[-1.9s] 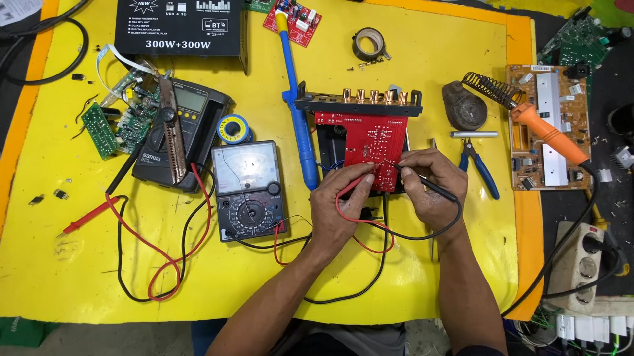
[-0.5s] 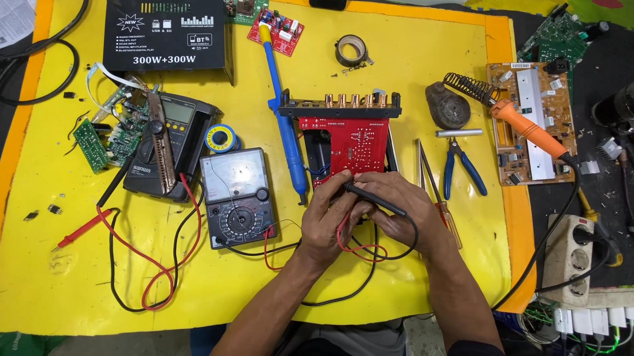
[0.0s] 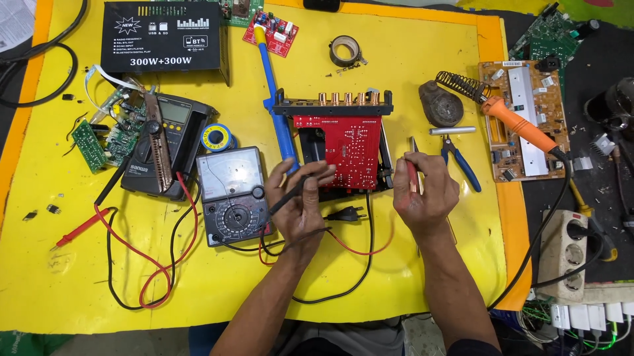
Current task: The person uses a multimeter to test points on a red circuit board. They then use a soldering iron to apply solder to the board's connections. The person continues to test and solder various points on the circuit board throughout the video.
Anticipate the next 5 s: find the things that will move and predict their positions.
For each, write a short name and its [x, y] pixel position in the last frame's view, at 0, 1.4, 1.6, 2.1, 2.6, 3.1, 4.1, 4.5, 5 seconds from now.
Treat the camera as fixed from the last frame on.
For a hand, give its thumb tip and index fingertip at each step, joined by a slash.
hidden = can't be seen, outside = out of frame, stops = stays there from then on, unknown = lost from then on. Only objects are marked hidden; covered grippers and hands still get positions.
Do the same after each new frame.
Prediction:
red multimeter probe: [412, 177] [397, 168] [397, 168] [395, 168] [396, 168] [396, 168] [399, 167] [398, 167] [385, 184]
black multimeter probe: [288, 195] [318, 167] [318, 167] [317, 167] [318, 168] [317, 168] [318, 167] [323, 171] [359, 210]
left hand: [309, 179]/[290, 161] [343, 160]/[342, 151] [343, 160]/[343, 152] [342, 160]/[341, 151] [342, 161]/[342, 151] [341, 160]/[342, 151] [343, 161]/[343, 153] [349, 163]/[348, 152] [373, 189]/[375, 181]
right hand: [401, 160]/[406, 155] [371, 162]/[373, 156] [371, 161]/[373, 155] [370, 162]/[372, 156] [369, 160]/[373, 155] [370, 160]/[372, 156] [375, 159]/[376, 157] [373, 159]/[375, 157] [361, 184]/[364, 168]

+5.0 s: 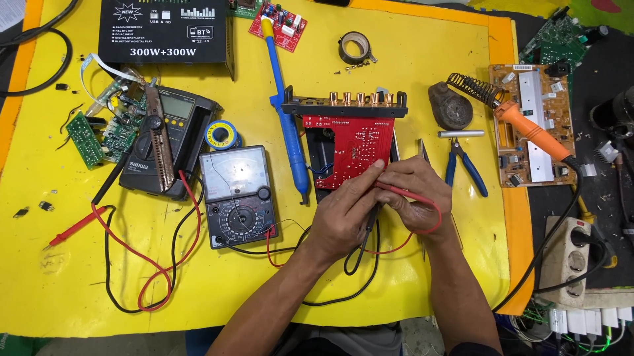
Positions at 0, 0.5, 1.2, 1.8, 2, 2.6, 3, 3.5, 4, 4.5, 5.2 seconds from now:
red multimeter probe: [399, 191] [379, 193] [338, 184] [346, 179] [346, 179] [345, 178] [344, 179] [344, 179] [342, 180] [384, 197] [390, 199]
black multimeter probe: [371, 218] [356, 224] [430, 173] [415, 190] [415, 190] [415, 190] [415, 191] [416, 191] [418, 192] [431, 177] [429, 205]
left hand: [387, 196]/[389, 188] [367, 190]/[369, 177] [351, 176]/[351, 156] [360, 173]/[358, 162] [359, 171]/[358, 160] [360, 173]/[359, 163] [361, 173]/[358, 162] [359, 172]/[358, 161] [355, 173]/[356, 161] [345, 239]/[379, 208] [290, 243]/[298, 229]
right hand: [374, 191]/[378, 174] [370, 195]/[371, 172] [419, 154]/[426, 153] [390, 168]/[389, 166] [390, 168]/[387, 165] [390, 170]/[387, 166] [390, 170]/[387, 167] [391, 169]/[388, 165] [392, 168]/[390, 166] [418, 169]/[422, 153] [349, 221]/[346, 215]

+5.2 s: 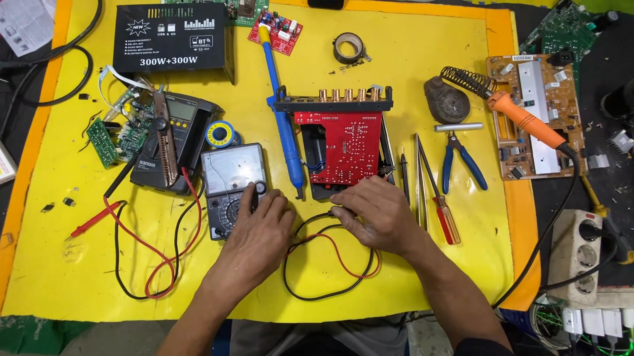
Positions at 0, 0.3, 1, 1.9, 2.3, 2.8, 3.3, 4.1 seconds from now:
orange soldering iron: [521, 118] [521, 118] [521, 118] [521, 118] [521, 118] [521, 118] [521, 116] [538, 167]
thin solder wire: [238, 182] [242, 175] [254, 173] [263, 174] [263, 173] [262, 172] [262, 162] [261, 168]
left hand: [284, 234]/[292, 221] [294, 216]/[294, 213] [329, 171]/[333, 166] [344, 167]/[344, 167] [346, 168]/[346, 166] [343, 166]/[344, 167] [342, 154]/[345, 148] [348, 164]/[343, 160]
right hand: [333, 209]/[332, 204] [318, 237]/[318, 205] [391, 155]/[391, 146] [369, 147]/[373, 124] [368, 146]/[373, 125] [375, 145]/[379, 131] [504, 116]/[482, 125] [518, 148]/[530, 159]

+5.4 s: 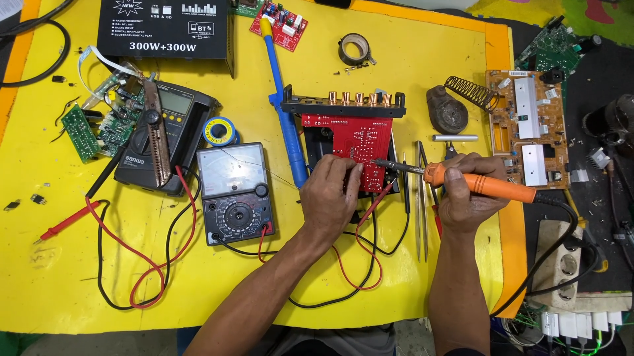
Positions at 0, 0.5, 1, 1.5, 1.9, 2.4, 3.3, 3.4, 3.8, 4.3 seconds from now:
orange soldering iron: [474, 183] [473, 184] [474, 188] [470, 189] [470, 190] [470, 190] [470, 190] [479, 193] [563, 188] [552, 156]
right hand: [448, 165]/[459, 172] [448, 167]/[462, 173] [444, 172]/[464, 179] [445, 171]/[460, 179] [447, 171]/[461, 179] [447, 171]/[463, 179] [447, 171]/[462, 179] [459, 173]/[470, 182] [568, 171]/[562, 179] [553, 137]/[555, 147]

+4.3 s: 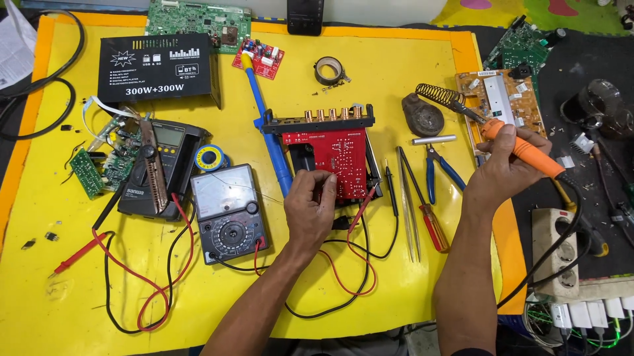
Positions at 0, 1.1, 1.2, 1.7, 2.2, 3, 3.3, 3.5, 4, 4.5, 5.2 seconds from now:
red multimeter probe: [368, 200] [368, 200] [368, 200] [364, 212] [391, 193] [408, 175] [409, 175] [376, 199] [378, 183] [358, 188] [355, 187]
black multimeter probe: [391, 190] [391, 190] [391, 190] [391, 190] [391, 190] [401, 166] [384, 163] [348, 198] [290, 186] [287, 179] [287, 179]
orange soldering iron: [517, 145] [489, 130] stops
thin solder wire: [258, 192] [249, 194] [248, 195] [243, 195] [244, 196] [239, 199] [237, 188] stops
left hand: [333, 180]/[331, 178] [309, 172]/[312, 171] [299, 170]/[303, 167] [307, 170]/[305, 160] [306, 170]/[308, 161] [297, 170]/[303, 169] [334, 196]/[334, 180] [339, 194]/[344, 173] [306, 174]/[306, 164] stops
right hand: [512, 128]/[517, 137] [472, 123]/[464, 130] [454, 130]/[444, 149] [369, 214]/[360, 210] [393, 208]/[393, 187] [409, 184]/[412, 169] [389, 179]/[398, 165] [359, 204]/[359, 189] [361, 177]/[361, 164] [334, 184]/[334, 176] [333, 180]/[333, 174]

